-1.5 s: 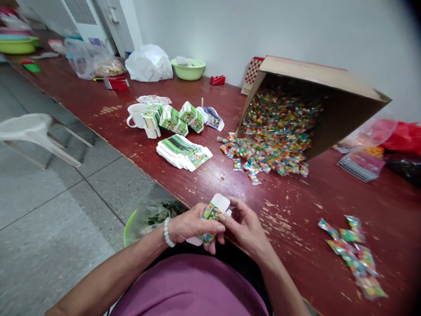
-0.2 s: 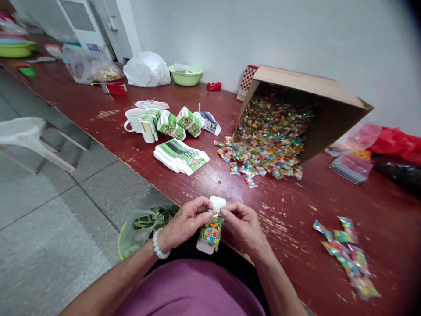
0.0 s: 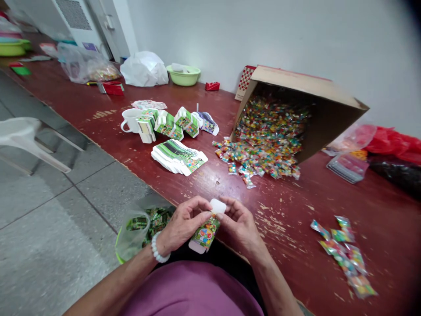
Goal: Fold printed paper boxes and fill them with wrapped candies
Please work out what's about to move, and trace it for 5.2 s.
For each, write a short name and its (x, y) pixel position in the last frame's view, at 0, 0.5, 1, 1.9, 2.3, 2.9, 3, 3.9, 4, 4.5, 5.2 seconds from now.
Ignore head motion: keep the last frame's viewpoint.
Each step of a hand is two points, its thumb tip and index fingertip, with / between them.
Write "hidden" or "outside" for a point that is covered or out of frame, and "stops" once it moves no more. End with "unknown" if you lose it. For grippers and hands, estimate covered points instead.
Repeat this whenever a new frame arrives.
green printed paper box: (207, 229) (207, 230) (211, 227) (210, 230) (209, 231) (209, 229) (208, 229) (190, 209) (188, 204) (202, 220) (202, 219)
colorful wrapped candy: (232, 169) (232, 169) (232, 169) (232, 169) (232, 169) (232, 169) (232, 169) (228, 171) (222, 178) (218, 206) (209, 203)
left hand: (214, 215)/(210, 211) (213, 202)/(223, 209) (216, 202)/(227, 208) (214, 206)/(227, 215) (214, 207)/(224, 208) (214, 205)/(222, 211) (213, 205)/(221, 209) (197, 204)/(193, 194) (194, 198)/(189, 192) (204, 226)/(204, 208) (204, 199)/(214, 206)
right hand: (218, 214)/(220, 204) (218, 216)/(218, 220) (221, 211)/(221, 217) (217, 212)/(218, 215) (216, 213)/(219, 216) (218, 212)/(218, 215) (218, 214)/(218, 218) (226, 173)/(228, 173) (223, 178)/(225, 178) (221, 206)/(220, 196) (217, 206)/(213, 203)

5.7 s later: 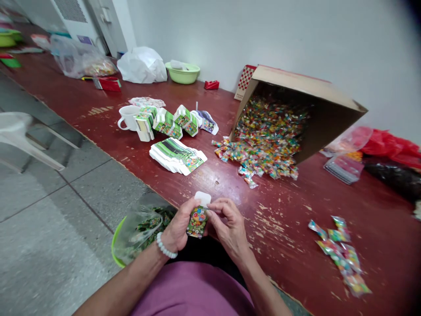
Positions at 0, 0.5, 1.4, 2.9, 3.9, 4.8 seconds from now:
green printed paper box: (197, 219) (198, 224) (190, 213) hidden hidden hidden
green printed paper box: hidden hidden hidden (194, 160) (204, 220) (213, 218)
left hand: (203, 200)/(206, 206) (203, 197)/(213, 199) (196, 194)/(201, 191) (196, 167)/(190, 161) (211, 241)/(218, 234) (217, 218)/(205, 195)
right hand: (210, 212)/(209, 211) (210, 213)/(208, 215) (186, 230)/(191, 196) (209, 212)/(205, 205) (214, 209)/(211, 195) (222, 208)/(225, 199)

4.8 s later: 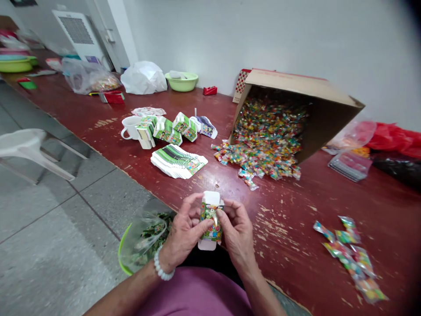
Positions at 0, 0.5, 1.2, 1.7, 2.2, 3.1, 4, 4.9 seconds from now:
green printed paper box: (210, 221) (207, 233) (207, 231) (205, 234) (196, 209) (188, 212) (203, 234) (205, 233)
colorful wrapped candy: (251, 183) (251, 183) (251, 183) (251, 183) (247, 181) (252, 204) (223, 223) hidden
left hand: (214, 221)/(203, 199) (212, 218)/(210, 209) (210, 206)/(222, 225) (213, 209)/(219, 206) (206, 200)/(203, 194) (191, 209)/(185, 202) (210, 240)/(211, 233) (209, 213)/(218, 222)
right hand: (219, 210)/(223, 202) (216, 215)/(218, 211) (213, 209)/(214, 213) (214, 220)/(213, 224) (250, 186)/(253, 187) (262, 204)/(263, 202) (228, 219)/(229, 215) (229, 219)/(225, 217)

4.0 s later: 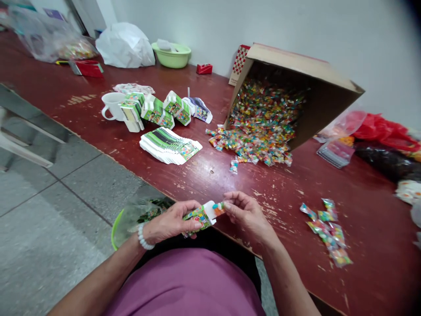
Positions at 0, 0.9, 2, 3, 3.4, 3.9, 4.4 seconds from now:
green printed paper box: hidden hidden hidden hidden (183, 150) (192, 169) (198, 169)
green printed paper box: hidden hidden hidden hidden hidden (191, 175) (202, 178)
left hand: (206, 224)/(206, 218) (204, 199)/(213, 207) (201, 193)/(216, 200) (159, 192)/(163, 188) (187, 155)/(180, 151) (186, 171)/(180, 175) (190, 176)/(191, 183)
right hand: (224, 204)/(224, 200) (225, 204)/(221, 202) (206, 205)/(209, 210) (201, 195)/(204, 179) (208, 195)/(206, 188) (213, 185)/(217, 177) (218, 180)/(223, 171)

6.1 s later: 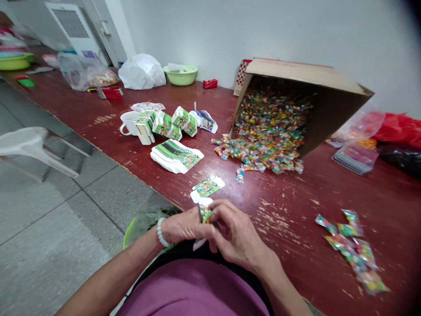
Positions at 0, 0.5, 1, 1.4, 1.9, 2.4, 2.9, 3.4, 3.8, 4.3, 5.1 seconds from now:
green printed paper box: (205, 216) (209, 219) (207, 216) (213, 213) (210, 226) (208, 226) (208, 227) (207, 228) (203, 227) (199, 237) (197, 226)
colorful wrapped candy: (240, 175) (240, 175) (240, 175) (240, 175) (240, 175) (240, 175) (240, 175) (240, 175) (240, 175) (239, 173) (217, 205)
left hand: (221, 235)/(220, 240) (219, 237)/(221, 230) (222, 226)/(218, 232) (216, 218)/(207, 191) (214, 214)/(214, 206) (212, 208)/(215, 207) (210, 200)/(228, 214) (211, 203)/(227, 218) (212, 205)/(221, 200) (210, 238)/(208, 231) (200, 231)/(207, 217)
right hand: (220, 231)/(216, 227) (218, 224)/(218, 228) (215, 214)/(215, 208) (222, 206)/(226, 193) (219, 207)/(218, 212) (218, 209)/(219, 211) (216, 209)/(212, 208) (218, 209)/(214, 211) (216, 216)/(209, 214) (238, 174)/(239, 165) (223, 199)/(224, 199)

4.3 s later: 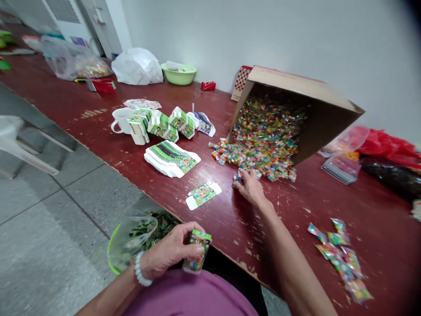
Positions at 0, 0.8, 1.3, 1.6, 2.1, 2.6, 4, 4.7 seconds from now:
green printed paper box: (197, 250) (194, 237) (200, 234) (194, 236) (191, 240) (192, 243) hidden hidden
colorful wrapped candy: (237, 180) (214, 217) (210, 226) hidden hidden hidden hidden hidden
left hand: (208, 252)/(205, 242) (198, 244)/(205, 227) (206, 245)/(214, 222) (196, 211)/(209, 220) (198, 218)/(205, 217) (195, 211)/(210, 210) (146, 204)/(151, 195) (199, 203)/(193, 194)
right hand: (235, 181)/(237, 171) (223, 209)/(223, 209) (220, 221)/(217, 223) (213, 226)/(207, 215) (204, 231)/(201, 234) (205, 229)/(203, 231) (174, 232)/(180, 205) (205, 200)/(211, 190)

